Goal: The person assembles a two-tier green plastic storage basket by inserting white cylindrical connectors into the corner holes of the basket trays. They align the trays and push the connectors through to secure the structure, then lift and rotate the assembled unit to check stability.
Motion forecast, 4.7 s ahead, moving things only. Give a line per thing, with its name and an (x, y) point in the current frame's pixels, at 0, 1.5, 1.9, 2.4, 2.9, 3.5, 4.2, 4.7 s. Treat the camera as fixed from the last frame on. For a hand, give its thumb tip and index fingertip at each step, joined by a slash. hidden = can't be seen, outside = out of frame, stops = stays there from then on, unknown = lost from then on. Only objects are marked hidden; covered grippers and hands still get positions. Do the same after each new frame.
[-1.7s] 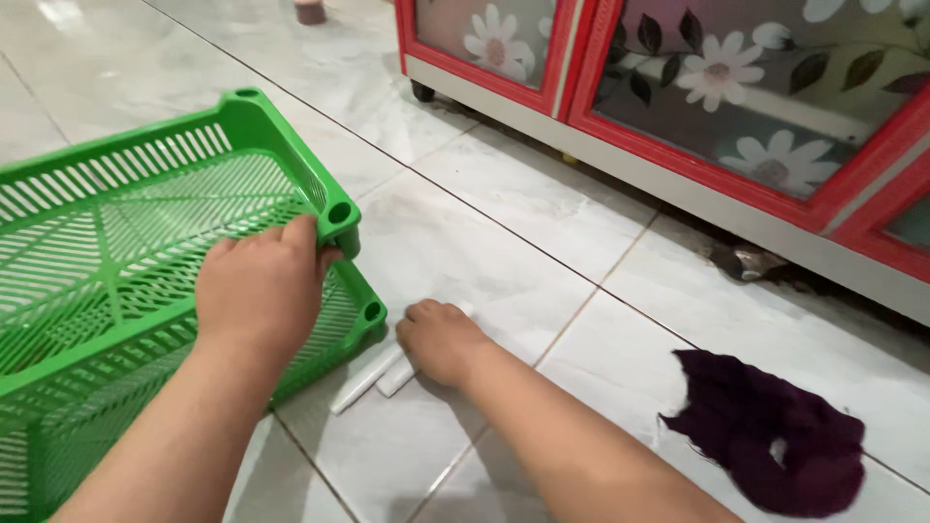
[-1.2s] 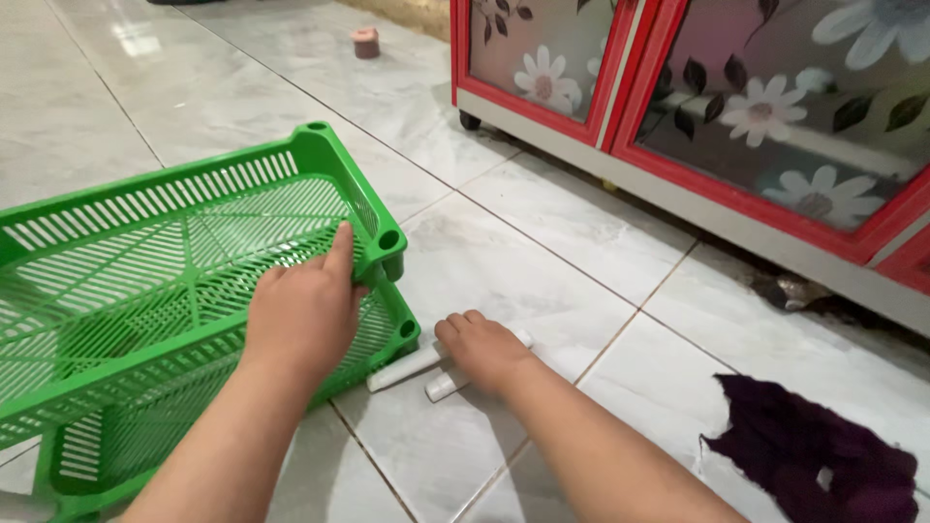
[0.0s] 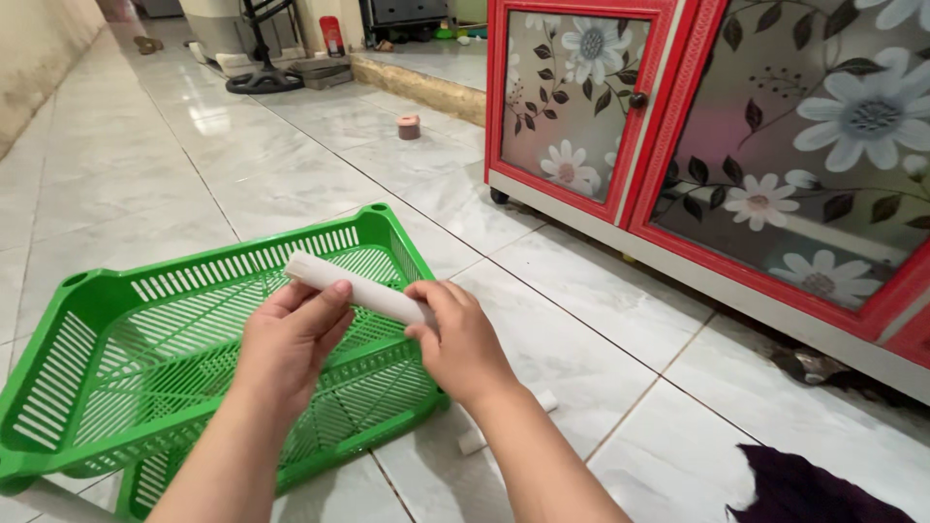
green plastic basket tray: (225, 337) (225, 337) (225, 337) (225, 337) (262, 331) (251, 344) (259, 346) (237, 335)
green plastic basket tray: (312, 429) (312, 429) (312, 429) (312, 429) (312, 429) (312, 429) (312, 429) (256, 434)
white plastic connector tube: (360, 291) (388, 278) (366, 296) (434, 308) (491, 322) (442, 363) (418, 383) (381, 414)
left hand: (337, 290)/(338, 279) (388, 282)/(379, 250) (353, 223)/(356, 213) (376, 324)/(358, 322) (368, 348)/(348, 349) (327, 374)/(313, 372) (369, 378)/(372, 347) (330, 375)/(339, 343)
right hand: (413, 331)/(411, 295) (371, 352)/(393, 319) (368, 360)/(379, 331) (446, 309)/(445, 301) (484, 322)/(487, 310) (430, 377)/(433, 352) (424, 408)/(409, 380) (395, 444)/(377, 429)

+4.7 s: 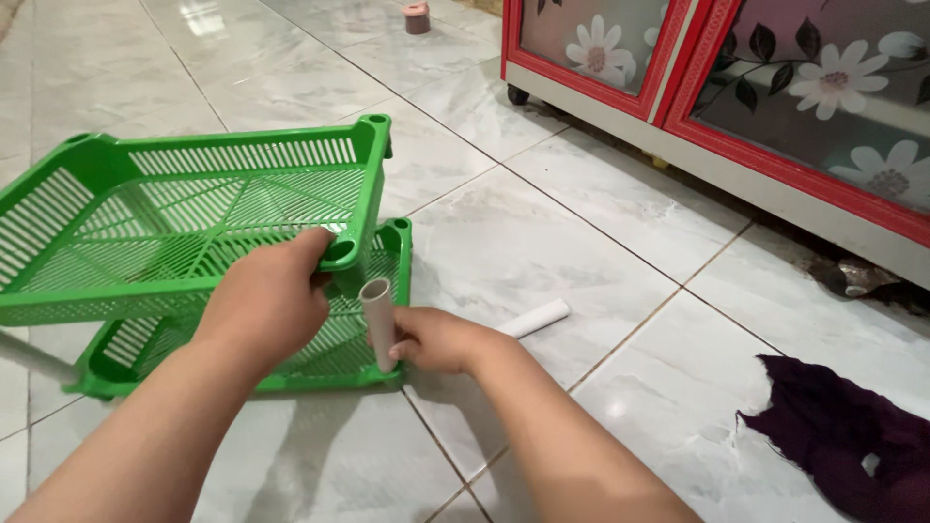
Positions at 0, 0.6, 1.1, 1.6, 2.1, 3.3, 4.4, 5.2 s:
green plastic basket tray: (203, 230) (197, 224) (202, 220) (202, 218) (206, 212) (206, 203) (196, 202) (200, 198)
green plastic basket tray: (232, 334) (266, 328) (266, 328) (266, 328) (291, 327) (255, 301) stops
white plastic connector tube: (381, 325) (369, 334) (370, 328) (370, 326) (354, 343) (365, 329) stops
left hand: (317, 280)/(327, 247) (311, 276)/(318, 248) (313, 279)/(313, 254) (309, 277)/(309, 253) (295, 287)/(311, 248) (304, 292)/(313, 267) (312, 292)/(317, 277) (316, 286)/(326, 258)
right hand: (395, 355)/(377, 339) (390, 356)/(368, 335) (370, 359)/(371, 331) (372, 353)/(380, 335) (360, 366)/(359, 351) (342, 316)/(346, 292) (366, 256)/(366, 270) (351, 254)/(367, 246)

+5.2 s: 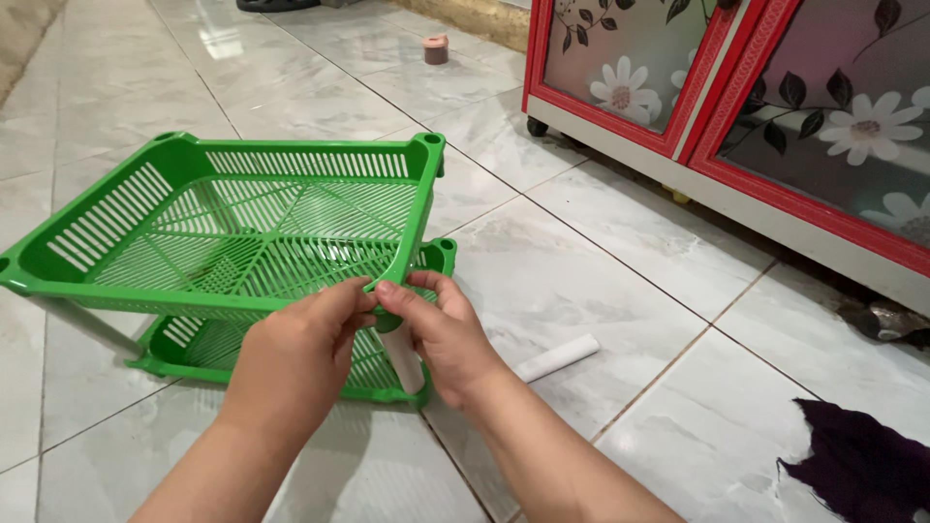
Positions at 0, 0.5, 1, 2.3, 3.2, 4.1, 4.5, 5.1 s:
green plastic basket tray: (254, 230) (257, 227) (238, 228) (227, 223) (240, 225) (231, 221) (257, 212) (246, 209)
green plastic basket tray: (283, 331) (283, 331) (283, 331) (283, 331) (283, 331) (259, 312) (301, 298) (327, 317)
white plastic connector tube: (401, 357) (399, 350) (391, 354) (391, 354) (391, 354) (352, 354) (323, 375) (269, 407)
left hand: (355, 318)/(367, 289) (352, 317)/(360, 298) (353, 319)/(343, 291) (384, 320)/(362, 275) (397, 306)/(361, 268) (345, 319)/(325, 280) (330, 328)/(289, 310) (268, 320)/(262, 316)
right hand: (391, 286)/(401, 276) (390, 285)/(397, 275) (387, 265)/(438, 216) (368, 289)/(352, 278) (375, 271)/(353, 261) (367, 295)/(339, 265) (359, 290)/(324, 277) (371, 276)/(320, 266)

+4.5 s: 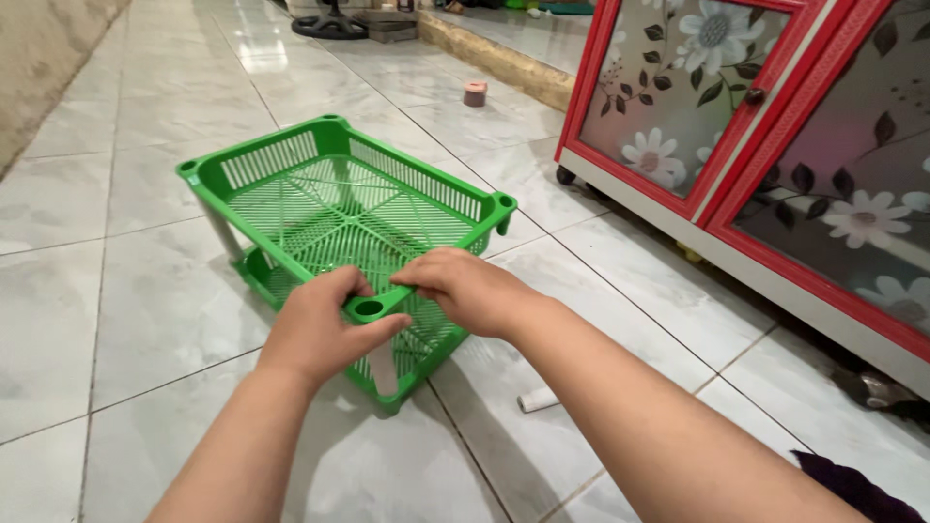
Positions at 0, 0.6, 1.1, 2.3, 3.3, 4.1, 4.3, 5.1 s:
green plastic basket tray: (349, 218) (341, 215) (349, 222) (385, 238) (397, 245) (388, 242) (391, 239) (411, 241)
green plastic basket tray: (356, 298) (377, 318) (362, 331) (371, 351) (373, 352) (373, 352) (373, 352) (403, 342)
white plastic connector tube: (382, 366) (332, 388) hidden (301, 388) (293, 391) (293, 391) (293, 391) (286, 373)
white plastic connector tube: (543, 398) (543, 398) (543, 398) (543, 398) (556, 383) (546, 373) (538, 371) (598, 280)
left hand: (395, 325)/(358, 306) (337, 312)/(333, 307) (279, 319)/(293, 279) (478, 303)/(477, 279) (482, 297)/(475, 285) (479, 300)/(474, 286) (477, 304)/(471, 281) (484, 349)/(458, 320)
right hand: (422, 296)/(393, 280) (436, 284)/(392, 270) (468, 288)/(425, 273) (547, 347)/(530, 318) (535, 399)/(511, 377) (541, 394)/(513, 359) (534, 369)/(519, 345) (545, 272)/(554, 226)

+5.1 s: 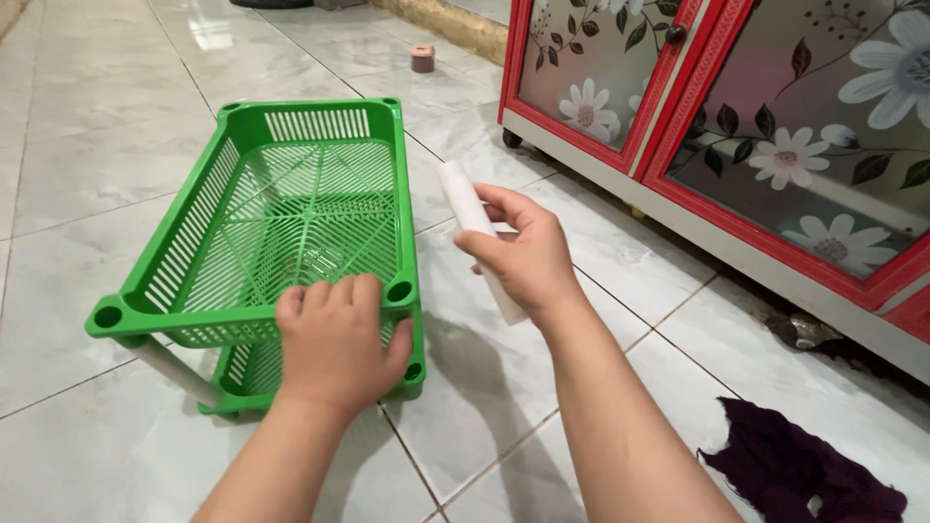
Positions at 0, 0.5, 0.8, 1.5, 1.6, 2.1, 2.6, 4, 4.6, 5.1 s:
green plastic basket tray: (298, 218) (277, 215) (277, 215) (277, 215) (277, 215) (277, 215) (278, 213) (282, 219) (283, 216) (284, 210)
white plastic connector tube: (177, 372) (149, 353) stops
white plastic connector tube: (482, 243) (369, 285) (359, 289) (380, 237) (398, 241) (432, 245) (458, 265) (421, 326) (389, 335) (381, 348)
left hand: (404, 326)/(372, 298) (325, 272)/(328, 242) (314, 242)/(328, 247) (294, 249)/(303, 236) (318, 263)/(323, 248) (344, 281)/(342, 266) (381, 322)/(346, 288) (363, 327)/(352, 294) (358, 329)/(352, 296) (354, 331)/(347, 285)
right hand: (459, 240)/(470, 190) (350, 278)/(347, 238) (357, 306)/(346, 256) (462, 220)/(454, 202) (471, 220)/(468, 205) (491, 215)/(481, 202) (507, 230)/(498, 224) (422, 322)/(414, 292) (390, 339)/(382, 296) (384, 383)/(382, 370)

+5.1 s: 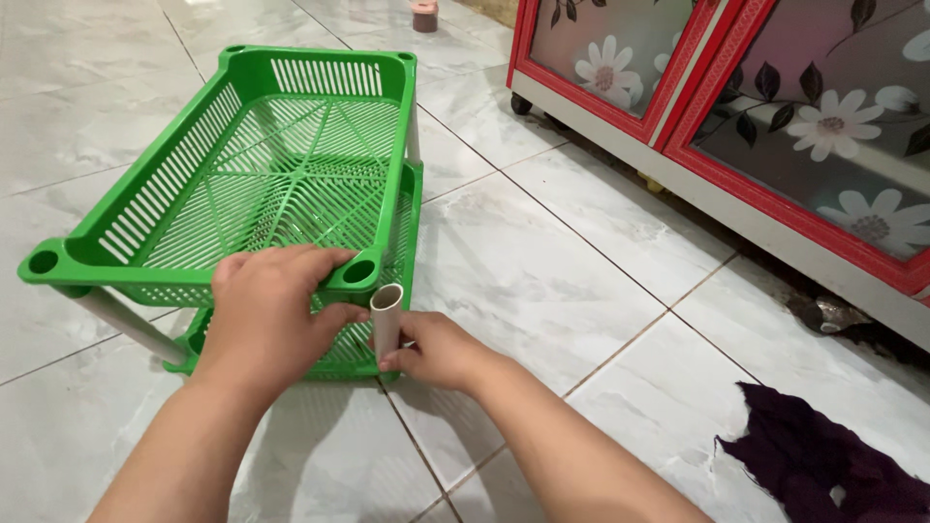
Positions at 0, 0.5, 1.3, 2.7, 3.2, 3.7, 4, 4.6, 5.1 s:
green plastic basket tray: (276, 174) (275, 172) (280, 162) (292, 158) (286, 162) (282, 160) (285, 156) (278, 162) (277, 165)
green plastic basket tray: (323, 305) (323, 305) (323, 305) (327, 277) (319, 279) (319, 279) (319, 279) (319, 279) (282, 293)
white plastic connector tube: (134, 327) (134, 327) (134, 327) (142, 303) (136, 301) (136, 301) (136, 301) (136, 301) (117, 299)
white plastic connector tube: (387, 328) (387, 336) (382, 342) (380, 337) (382, 336) (377, 332) (376, 332) (362, 329) (357, 330)
left hand: (357, 312)/(349, 261) (344, 290)/(346, 259) (348, 294)/(345, 254) (351, 310)/(350, 259) (357, 311)/(354, 262) (353, 308)/(355, 253) (369, 305)/(315, 239) (337, 275)/(236, 272) (329, 275)/(350, 271)
right hand: (389, 365)/(387, 351) (403, 361)/(386, 343) (382, 308)/(370, 325) (375, 330)/(383, 297) (375, 326)/(382, 297) (392, 286)/(383, 281) (372, 253)/(379, 272) (358, 251)/(348, 279) (361, 255)/(358, 273)

